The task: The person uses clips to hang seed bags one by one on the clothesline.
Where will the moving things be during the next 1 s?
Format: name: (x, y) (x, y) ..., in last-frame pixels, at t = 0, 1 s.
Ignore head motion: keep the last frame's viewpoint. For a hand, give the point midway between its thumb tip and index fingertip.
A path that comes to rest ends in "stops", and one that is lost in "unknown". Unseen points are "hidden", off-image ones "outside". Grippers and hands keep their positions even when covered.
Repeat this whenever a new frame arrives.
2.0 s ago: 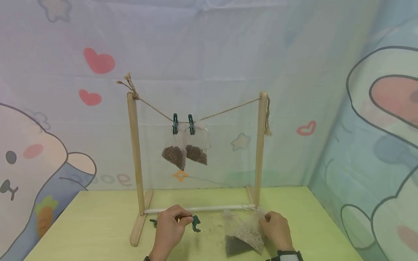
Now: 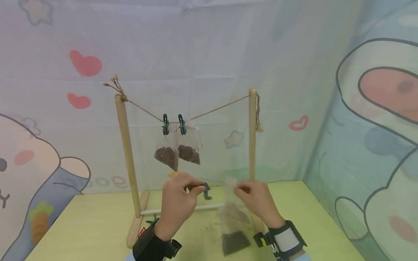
mesh bag of pale seeds: (234, 205) (226, 167)
dark green clip: (206, 190) (206, 145)
left hand: (210, 181) (212, 140)
right hand: (238, 184) (231, 150)

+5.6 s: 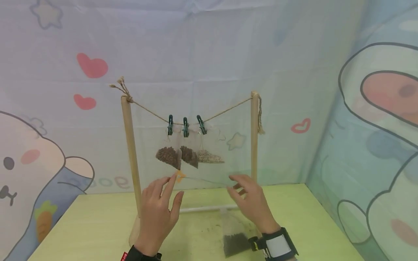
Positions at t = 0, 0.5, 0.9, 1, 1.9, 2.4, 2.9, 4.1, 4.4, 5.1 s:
dark green clip: hidden hidden hidden hidden (159, 223) (159, 225) (161, 231) (198, 219) (199, 218) (196, 221)
left hand: (187, 180) (189, 196) (190, 202) (189, 202) (170, 211) (170, 222) (170, 229) (205, 220) (207, 221) (198, 207)
right hand: (232, 179) (233, 198) (235, 200) (235, 200) (206, 216) (198, 224) (198, 225) (205, 215) stops

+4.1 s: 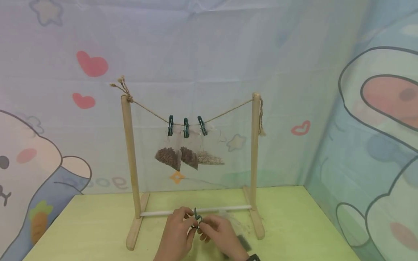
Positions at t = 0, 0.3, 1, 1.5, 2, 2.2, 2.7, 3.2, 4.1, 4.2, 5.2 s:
mesh bag of black seeds: (240, 236) (240, 236) (240, 236) (240, 236) (240, 236) (226, 242) (225, 241) (228, 241) (236, 243) (237, 242) (247, 226)
dark green clip: (197, 220) (198, 219) (195, 222) (194, 223) (191, 219) (193, 219) (192, 222) (192, 226) (196, 225) (196, 223) (212, 198)
left hand: (204, 221) (206, 222) (197, 208) (197, 209) (196, 207) (197, 207) (197, 210) (198, 213) (201, 212) (202, 211) (218, 189)
right hand: (204, 216) (204, 218) (203, 219) (203, 217) (234, 209) (236, 211) (235, 213) (236, 215) (240, 215) (240, 215) (244, 197)

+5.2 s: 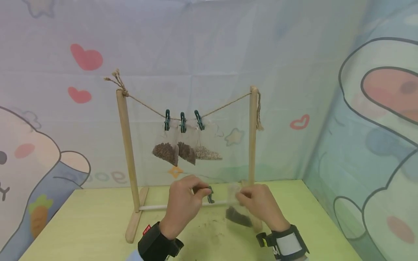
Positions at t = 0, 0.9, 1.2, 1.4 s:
mesh bag of black seeds: (238, 209) (242, 167) (238, 156) (239, 147)
dark green clip: (210, 194) (226, 146) (222, 128) (216, 116)
left hand: (216, 185) (233, 138) (227, 122) (221, 113)
right hand: (243, 193) (244, 151) (242, 138) (242, 132)

